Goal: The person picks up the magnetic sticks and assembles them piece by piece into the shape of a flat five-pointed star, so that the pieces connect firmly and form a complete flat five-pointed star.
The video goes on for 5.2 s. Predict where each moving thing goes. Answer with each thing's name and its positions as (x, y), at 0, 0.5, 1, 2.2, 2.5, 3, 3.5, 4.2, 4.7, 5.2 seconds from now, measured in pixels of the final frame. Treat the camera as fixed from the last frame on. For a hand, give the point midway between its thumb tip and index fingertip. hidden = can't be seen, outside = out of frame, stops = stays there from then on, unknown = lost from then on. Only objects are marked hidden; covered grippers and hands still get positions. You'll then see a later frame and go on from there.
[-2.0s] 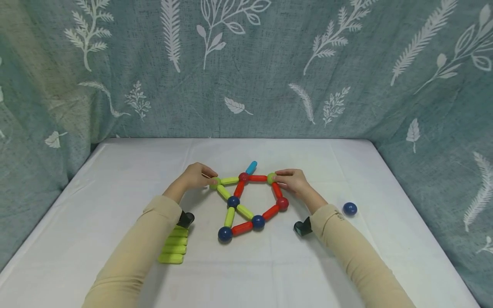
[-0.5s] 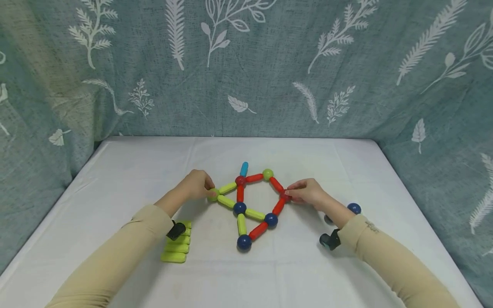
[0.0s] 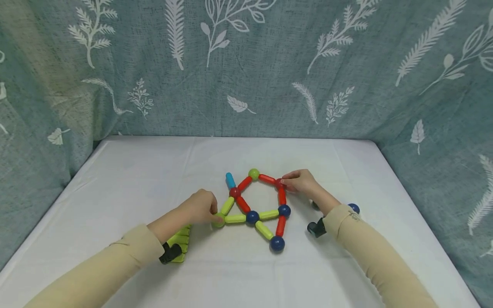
lime green magnetic stick: (186, 226) (186, 226) hidden (181, 224) (183, 218) (206, 184) (224, 176) (232, 177) stops
left hand: (211, 218) (222, 232) (215, 231) (170, 222) (173, 216) (196, 184) (212, 173) (220, 174) stops

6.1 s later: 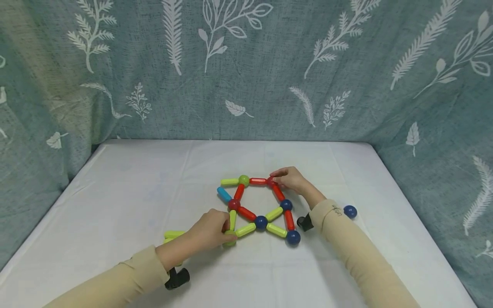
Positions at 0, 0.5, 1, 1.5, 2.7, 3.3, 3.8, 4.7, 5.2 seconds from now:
magnetic stick and ball star assembly: (260, 208) (257, 213) (252, 215) stops
lime green magnetic stick: (230, 182) (239, 180) (259, 178) (269, 180) stops
dark blue magnetic ball: hidden (316, 205) (316, 205) (316, 205) (316, 205) (317, 206) (302, 195) (261, 167) (259, 171)
left hand: (224, 234) (213, 227) (206, 201) (209, 189) stops
right hand: (263, 177) (270, 187) (276, 207) (275, 217) (291, 198) (301, 201) (288, 191) (250, 164) (249, 169)

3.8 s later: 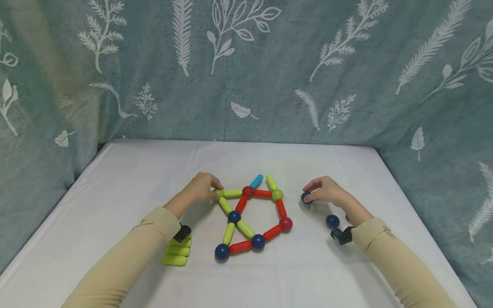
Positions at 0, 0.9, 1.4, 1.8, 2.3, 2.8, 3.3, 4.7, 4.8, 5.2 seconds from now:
lime green magnetic stick: (271, 182) (271, 182) (271, 182) (271, 182) (271, 182) (271, 182) (271, 182) (253, 178) (249, 179) (237, 185)
dark blue magnetic ball: (307, 198) (266, 169) (263, 172) (264, 173) (264, 173) (264, 173) (264, 173) (241, 173) (236, 175) (223, 184)
left hand: (213, 192) (213, 192) (213, 193) (213, 192) (213, 192) (213, 192) (213, 192) (211, 214) (212, 220) (219, 236)
right hand: (292, 193) (254, 165) (254, 170) (256, 170) (270, 176) (277, 204) (276, 218) (278, 195) (276, 192) (270, 184)

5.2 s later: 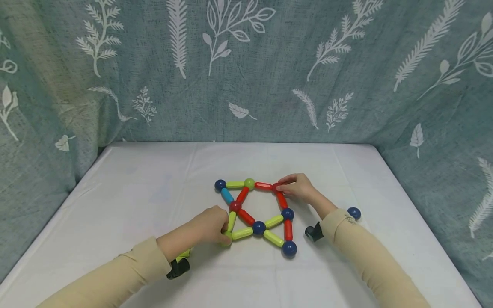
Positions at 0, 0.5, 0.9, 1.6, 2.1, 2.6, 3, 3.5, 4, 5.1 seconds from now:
lime green magnetic stick: hidden hidden (185, 236) (181, 236) (195, 209) (242, 171) (252, 176) stops
left hand: (218, 236) (217, 235) (182, 225) (174, 233) (188, 207) (231, 172) (241, 176) (241, 177) (231, 177) (211, 187)
right hand: (269, 184) (268, 183) (267, 184) (268, 184) (266, 185) (263, 186) (263, 186) (263, 186) (263, 186) (272, 199)

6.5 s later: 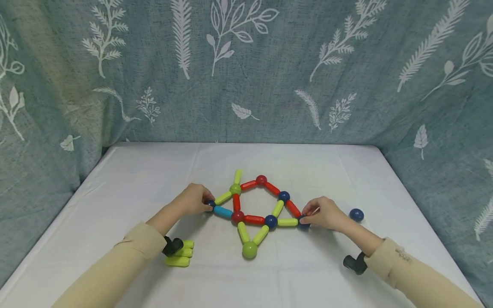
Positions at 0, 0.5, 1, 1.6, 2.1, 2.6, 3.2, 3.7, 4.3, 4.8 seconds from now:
lime green magnetic stick: (223, 198) (225, 218) (227, 224) stops
lime green magnetic stick: (237, 177) (225, 190) (224, 196) stops
lime green magnetic stick: (187, 245) (187, 245) (187, 245) (187, 245) (183, 243) (207, 192) (232, 185) stops
dark blue magnetic ball: (210, 206) (218, 233) (222, 242) (223, 242) (223, 242) (223, 242) (223, 242) (223, 242) (223, 242) (220, 239)
left hand: (206, 203) (212, 230) (211, 235) (173, 238) (171, 240) (195, 191) (218, 182) (219, 182) (224, 219) (215, 236)
right hand: (290, 216) (292, 193) (291, 190) (291, 190) (291, 190) (291, 190) (291, 190) (292, 190) (290, 190) (292, 196)

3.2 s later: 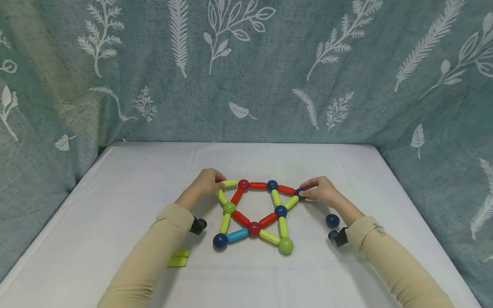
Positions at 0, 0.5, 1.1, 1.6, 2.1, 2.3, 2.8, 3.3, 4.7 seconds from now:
lime green magnetic stick: (225, 223) (225, 223) (225, 223) (223, 222) (218, 208) (220, 201) (231, 191) stops
lime green magnetic stick: (223, 197) (223, 197) (223, 197) (222, 195) (229, 184) (237, 180) (253, 176) stops
lime green magnetic stick: (230, 184) (230, 185) (229, 184) (231, 184) (242, 178) (250, 177) (266, 177) stops
dark blue magnetic ball: (220, 241) (220, 241) (220, 241) (217, 238) (206, 219) (207, 207) (217, 192) stops
dark blue magnetic ball: (332, 221) (332, 221) (332, 221) (332, 221) (332, 221) (332, 221) (332, 221) (332, 221) (304, 188)
left hand: (216, 182) (217, 182) (222, 218) (213, 235) (202, 216) (203, 205) (211, 191) stops
right hand: (289, 189) (290, 189) (288, 189) (290, 195) (289, 215) (288, 227) (284, 242) (292, 236) (293, 187)

